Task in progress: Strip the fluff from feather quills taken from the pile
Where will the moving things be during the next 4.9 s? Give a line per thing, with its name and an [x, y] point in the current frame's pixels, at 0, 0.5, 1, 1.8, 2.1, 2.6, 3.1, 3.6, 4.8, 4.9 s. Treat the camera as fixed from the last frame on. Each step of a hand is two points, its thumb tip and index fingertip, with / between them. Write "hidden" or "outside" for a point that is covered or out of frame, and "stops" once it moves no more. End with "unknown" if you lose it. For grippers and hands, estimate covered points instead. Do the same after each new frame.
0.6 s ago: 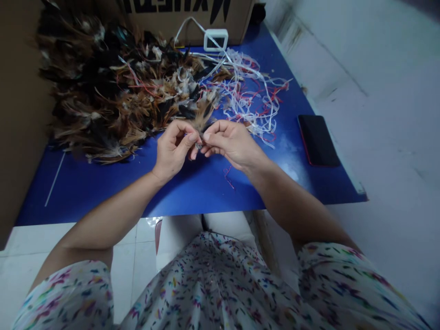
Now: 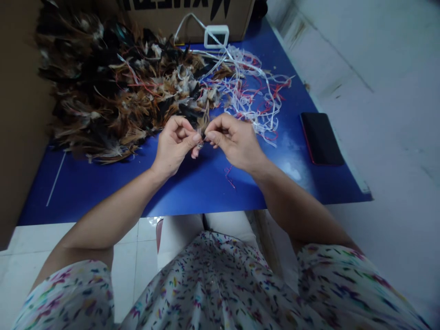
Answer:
brown feather tuft with long dark tip: [203, 126] [206, 144] [206, 150] [206, 147] [207, 147] [205, 146] [203, 146] [203, 144] [216, 156] [215, 156]
left hand: [203, 135]/[190, 131] [211, 140]/[200, 139] [214, 147]/[205, 144] [212, 144]/[203, 143] [212, 143]/[201, 143] [210, 138]/[199, 140] [208, 141]/[194, 140] [208, 143]/[193, 138] [203, 140]/[192, 138] [203, 139]/[192, 138]
right hand: [203, 133]/[206, 138] [203, 131]/[207, 140] [203, 137]/[203, 145] [212, 140]/[206, 139] [208, 141]/[209, 145] [205, 141]/[206, 145] [205, 141]/[204, 144] [208, 143]/[204, 142] [194, 140]/[204, 141] [194, 141]/[203, 141]

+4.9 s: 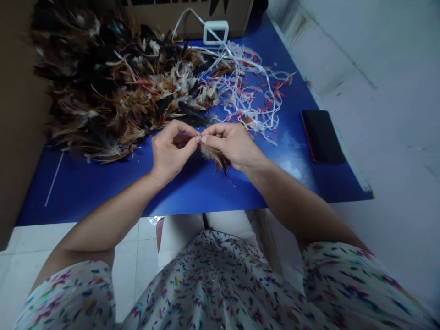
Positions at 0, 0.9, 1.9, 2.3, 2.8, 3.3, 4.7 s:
brown feather tuft with long dark tip: [215, 155] [215, 154] [220, 154] [226, 145] [203, 104] [144, 92] [47, 176]
left hand: [203, 137]/[191, 136] [204, 136]/[190, 133] [213, 150]/[208, 142] [210, 147]/[203, 144] [202, 136]/[191, 129] [161, 147]/[156, 145] [109, 166]/[93, 144]
right hand: [193, 139]/[203, 140] [207, 142]/[209, 143] [214, 139]/[214, 141] [208, 137]/[210, 141] [214, 126]/[218, 123] [212, 134]/[215, 131] [210, 136]/[213, 134]

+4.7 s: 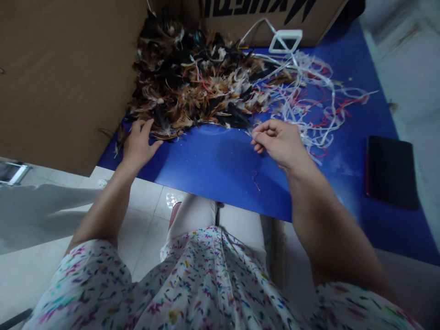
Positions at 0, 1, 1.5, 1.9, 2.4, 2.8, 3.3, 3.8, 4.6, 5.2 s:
golden-brown curved feather: hidden [238, 118] [244, 125] [274, 96] [241, 114] [256, 116] [247, 121] [251, 119] [213, 96] [209, 94]
left hand: [159, 141]/[154, 122] [223, 121]/[227, 121] [232, 123]/[234, 122] [238, 115]/[232, 115] [259, 137]/[244, 141] [254, 134]/[245, 141] [251, 139]/[242, 140] [252, 140]/[241, 140] [224, 96]/[214, 111] [224, 105]/[209, 102]
right hand: [250, 136]/[255, 134] [247, 138]/[249, 129] [257, 131]/[256, 131] [258, 113]/[265, 123] [247, 121]/[253, 133] [250, 117]/[256, 131] [245, 123]/[253, 135] [245, 132]/[250, 140] [234, 148]/[235, 140] [243, 138]/[248, 140]

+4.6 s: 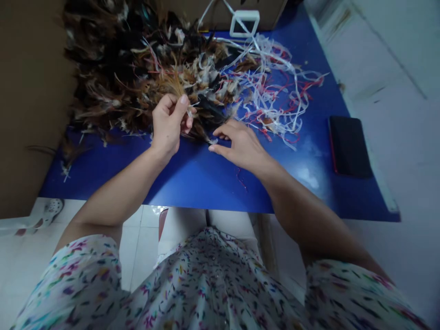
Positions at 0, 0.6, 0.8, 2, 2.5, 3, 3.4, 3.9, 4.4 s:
brown and cream feather tuft: hidden hidden [204, 119] [197, 115] stops
left hand: [190, 90]/[181, 108] [193, 100]/[174, 98] [192, 97]/[179, 95] [227, 130]/[220, 133] [217, 110]/[205, 129] [215, 112]/[205, 133] [221, 117]/[211, 137] [225, 122]/[211, 139] [221, 118]/[209, 139]
right hand: [212, 147]/[211, 138] [219, 135]/[225, 136] [223, 132]/[229, 130] [229, 110]/[238, 113] [216, 125]/[225, 128] [222, 130]/[225, 128] [223, 131]/[224, 133] stops

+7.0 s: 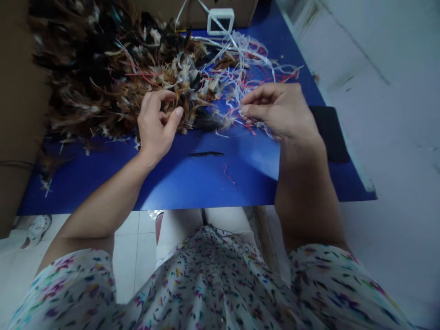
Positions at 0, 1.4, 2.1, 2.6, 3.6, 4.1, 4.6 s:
thin black feather strip: [207, 154] [207, 154] [207, 154] [207, 154] [209, 155] [211, 151] [200, 128]
short white binding string: [242, 115] [207, 135] [209, 135] [207, 146] [253, 105] hidden hidden
left hand: [181, 111]/[174, 97] [205, 129]/[200, 135] [207, 140]/[205, 136] [212, 134]/[203, 137] [196, 154]/[197, 151] [194, 144]/[196, 146] [197, 123]/[187, 125]
right hand: [236, 113]/[241, 105] [207, 139]/[209, 136] [212, 134]/[214, 131] [199, 143]/[207, 138] [253, 102]/[255, 92] [240, 106]/[234, 103] [224, 122]/[220, 125]

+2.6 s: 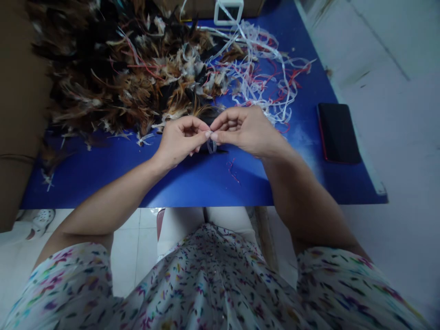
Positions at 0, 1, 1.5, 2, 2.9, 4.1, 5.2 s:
thin black feather strip: [214, 152] [213, 153] [215, 148] [205, 124] [196, 111] [202, 112] [196, 110]
short white binding string: [212, 142] [261, 100] hidden hidden hidden hidden hidden
broad black feather with gray fluff: [210, 115] [210, 115] [210, 115] [215, 115] [223, 71] [246, 83] [236, 64]
left hand: [218, 130]/[207, 134] [199, 151]/[201, 148] [198, 141]/[200, 143] [201, 118]/[191, 120] [198, 118]/[192, 115] [205, 125]/[199, 122] [205, 114]/[193, 119]
right hand: [204, 140]/[213, 134] [262, 96]/[265, 86] [247, 100]/[242, 97] [230, 118]/[225, 121] [233, 107]/[240, 100] [200, 121]/[214, 123] [189, 114]/[203, 115]

